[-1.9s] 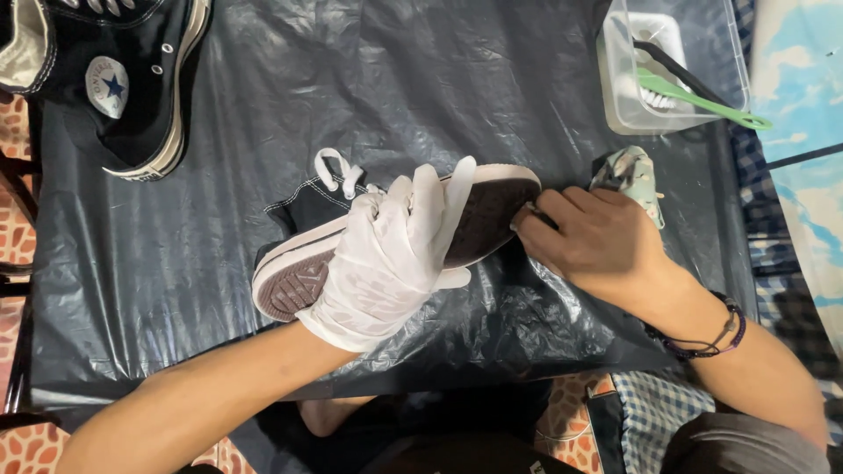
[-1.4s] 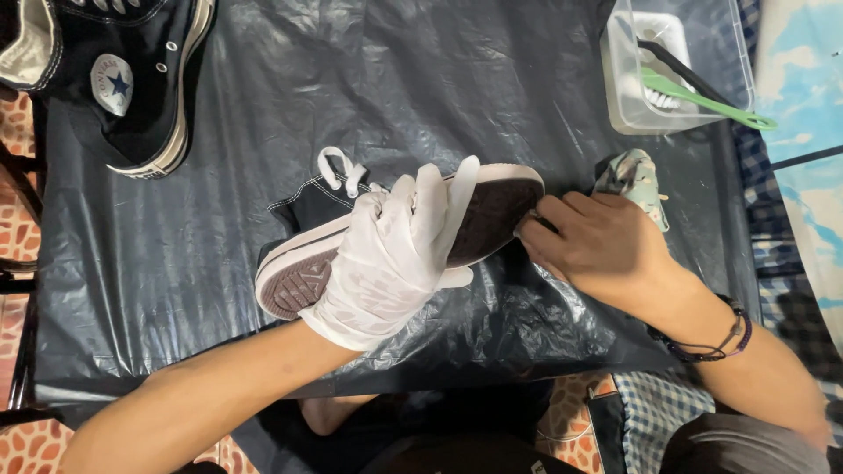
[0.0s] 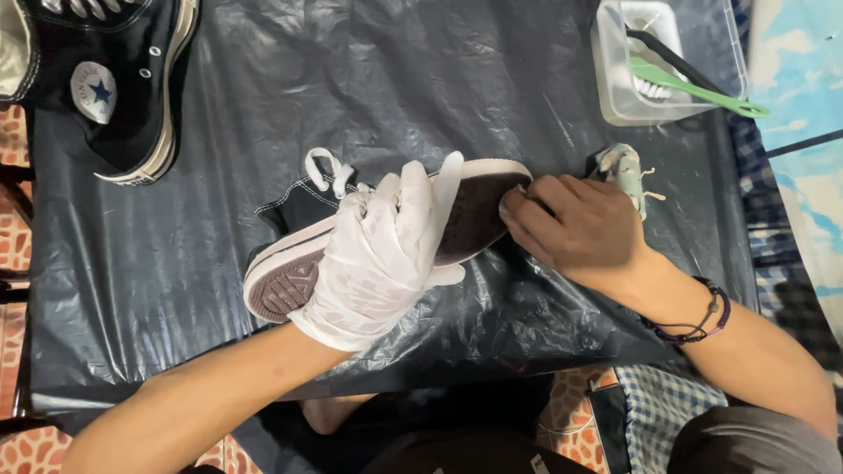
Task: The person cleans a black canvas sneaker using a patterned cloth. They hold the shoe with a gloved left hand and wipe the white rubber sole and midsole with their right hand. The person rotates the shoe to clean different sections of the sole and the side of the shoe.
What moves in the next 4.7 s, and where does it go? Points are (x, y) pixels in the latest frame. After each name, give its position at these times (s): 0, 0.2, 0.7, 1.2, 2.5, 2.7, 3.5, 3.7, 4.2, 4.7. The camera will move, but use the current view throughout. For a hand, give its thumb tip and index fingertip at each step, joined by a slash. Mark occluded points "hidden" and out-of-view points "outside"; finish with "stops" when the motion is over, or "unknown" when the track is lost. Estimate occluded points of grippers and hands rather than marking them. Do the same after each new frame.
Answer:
green patterned cloth: (616, 179) (620, 179) (616, 186) (605, 200) (611, 236) (619, 215) (623, 186) (616, 185) (586, 206) (581, 207)
left hand: (456, 269)/(451, 156) (460, 262)/(455, 161) (457, 266)/(453, 159) (458, 265)/(451, 156) (440, 288)/(465, 137) (439, 274)/(485, 143) (437, 271)/(477, 138) (439, 275)/(484, 145) (442, 269)/(457, 136) (442, 267)/(458, 139)
right hand: (506, 203)/(519, 204) (515, 205)/(526, 211) (497, 208)/(512, 210) (483, 218)/(493, 223) (551, 194)/(545, 185) (541, 191)/(541, 184) (525, 198)/(537, 206) (532, 193)/(545, 185) (547, 204)/(540, 158) (541, 201)/(550, 179)

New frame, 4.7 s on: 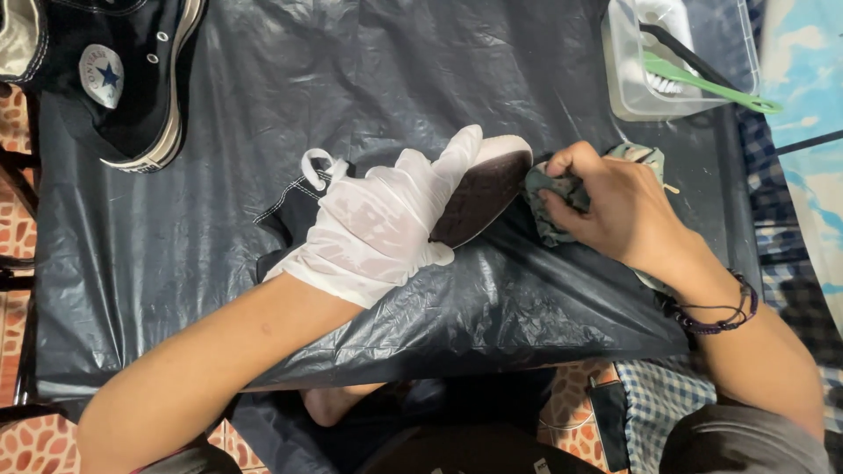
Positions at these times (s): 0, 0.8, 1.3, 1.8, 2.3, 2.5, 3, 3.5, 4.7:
black canvas high-top sneaker: (389, 217) (386, 217) (386, 218) (381, 222) (382, 222) (382, 222) (383, 221) (384, 218) (392, 236)
left hand: (449, 263)/(469, 134) (452, 262)/(466, 138) (450, 263)/(465, 136) (451, 215)/(507, 152) (441, 177)/(505, 153) (452, 173)/(499, 148) (458, 272)/(492, 144) (453, 261)/(489, 136) (424, 291)/(392, 110)
right hand: (549, 198)/(558, 176) (549, 196)/(556, 190) (538, 183)/(541, 203) (542, 186)/(550, 203) (541, 195)/(549, 209) (536, 197)/(550, 211) (526, 206)/(545, 218) (533, 196)/(549, 205) (534, 221)/(549, 155)

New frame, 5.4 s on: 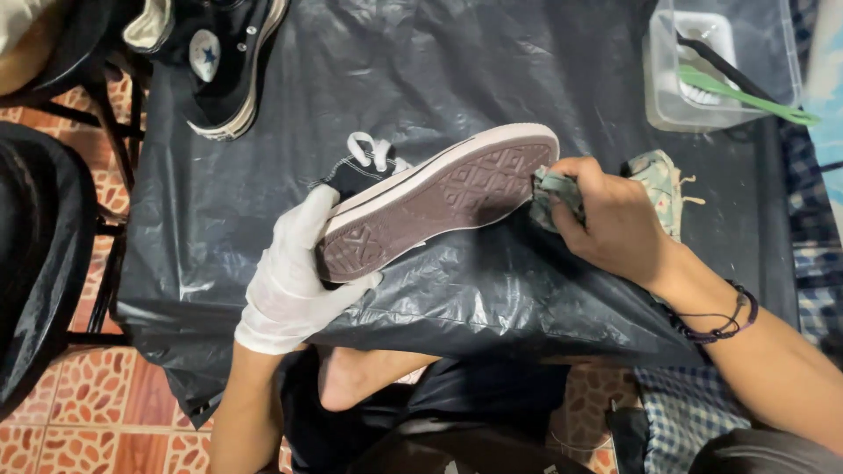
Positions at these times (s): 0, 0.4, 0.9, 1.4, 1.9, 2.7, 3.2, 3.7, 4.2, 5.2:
green patterned cloth: (616, 200) (593, 209) (507, 208) (480, 213) (469, 213) (452, 224) (470, 223) (486, 232) (463, 255) (535, 213)
left hand: (371, 282)/(323, 190) (407, 307)/(365, 200) (402, 304)/(355, 210) (412, 307)/(374, 205) (406, 308)/(373, 208) (403, 309)/(365, 215) (408, 310)/(369, 215) (409, 312)/(372, 210) (406, 306)/(369, 208) (413, 310)/(369, 209)
right hand: (557, 200)/(560, 174) (559, 199)/(554, 181) (402, 269)/(409, 259) (372, 278)/(374, 260) (371, 276)/(359, 263) (353, 316)/(362, 298) (372, 318)/(389, 306) (458, 274)/(462, 255) (442, 240)/(456, 239) (449, 283)/(452, 256)

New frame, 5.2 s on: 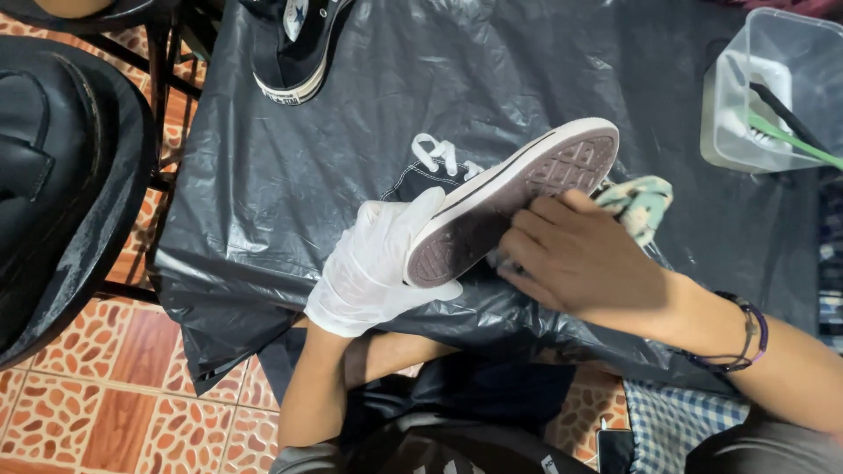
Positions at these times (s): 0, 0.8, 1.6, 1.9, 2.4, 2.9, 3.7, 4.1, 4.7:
green patterned cloth: (609, 221) (591, 232) (584, 238) stops
left hand: (463, 300)/(439, 194) (464, 295)/(435, 197) (468, 284)/(434, 199) (470, 284)/(444, 203) (470, 282)/(442, 200) (468, 288)/(442, 204) (462, 288)/(438, 213) (466, 289)/(442, 209) (460, 290)/(436, 213)
right hand: (506, 278)/(515, 252) (474, 258)/(468, 228) (466, 256)/(457, 238) (466, 255)/(459, 238) (466, 256)/(460, 238) (474, 254)/(464, 235) (472, 260)/(463, 242) (456, 267)/(450, 252) (460, 285)/(452, 262)

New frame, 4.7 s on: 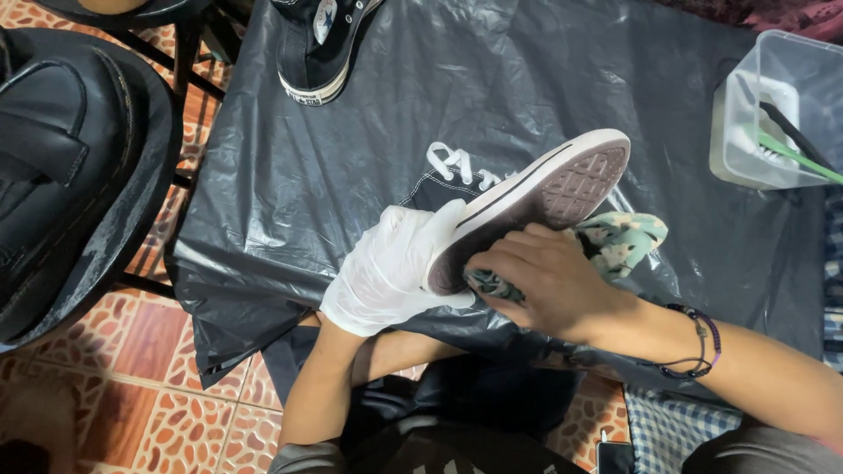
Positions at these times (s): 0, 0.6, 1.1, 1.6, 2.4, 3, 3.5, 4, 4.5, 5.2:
black canvas high-top sneaker: (508, 201) (508, 202) (509, 200) (509, 200) (509, 199) (509, 198) (506, 202) (473, 179) stops
green patterned cloth: (601, 246) (600, 247) (603, 242) (608, 239) (608, 239) (608, 246) (584, 247) (559, 222) (560, 274) (551, 273)
left hand: (473, 291)/(452, 215) (480, 284)/(452, 209) (481, 286)/(455, 206) (481, 289)/(459, 205) (481, 294)/(458, 201) (478, 298)/(458, 201) (475, 293)/(458, 208) (444, 253)/(438, 208) (432, 244)/(430, 200) (432, 258)/(410, 200)
right hand: (475, 286)/(468, 262) (477, 285)/(470, 258) (489, 282)/(479, 255) (496, 268)/(486, 241) (499, 286)/(487, 262) (486, 282)/(476, 250) (528, 207)/(549, 189) (536, 228)/(529, 177) (455, 321)/(437, 279) (445, 307)/(424, 269)

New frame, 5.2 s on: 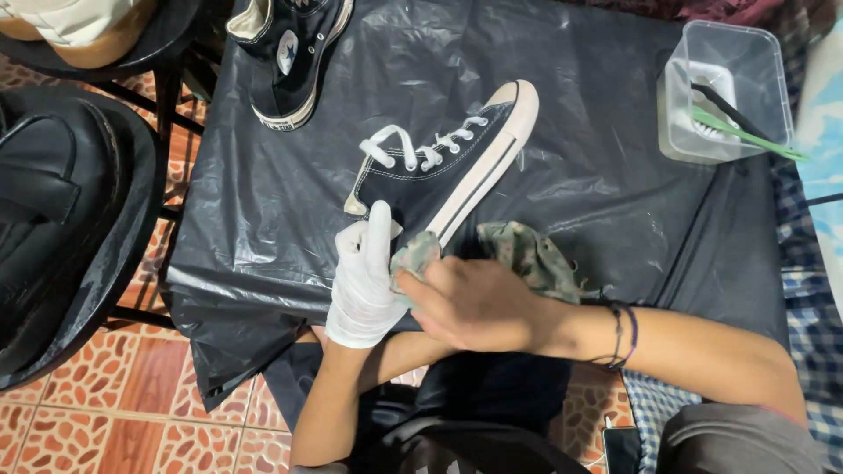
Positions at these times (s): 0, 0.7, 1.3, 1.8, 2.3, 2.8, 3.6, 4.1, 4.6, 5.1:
black canvas high-top sneaker: (435, 179) (438, 190) (442, 195) (469, 208) (475, 223) (487, 213) (473, 209) (441, 200) (368, 222) (380, 225)
green patterned cloth: (511, 261) (536, 149) (548, 175) (544, 286) (602, 284) (646, 232) (549, 301) (516, 285) (491, 298) (496, 293)
left hand: (408, 261)/(378, 209) (437, 274)/(387, 226) (437, 282)/(398, 234) (474, 293)/(429, 234) (444, 286)/(435, 216) (443, 222)/(454, 153) (420, 225)/(409, 200) (452, 307)/(427, 275) (385, 317)/(321, 287) (378, 298)/(323, 262)
right hand: (420, 303)/(396, 270) (517, 145)/(521, 126) (531, 128)/(528, 107) (449, 312)/(440, 278) (518, 273)/(514, 242) (654, 178)/(679, 158) (486, 341)/(471, 317) (485, 340)/(480, 303) (422, 354)/(407, 332) (477, 275)/(475, 242)

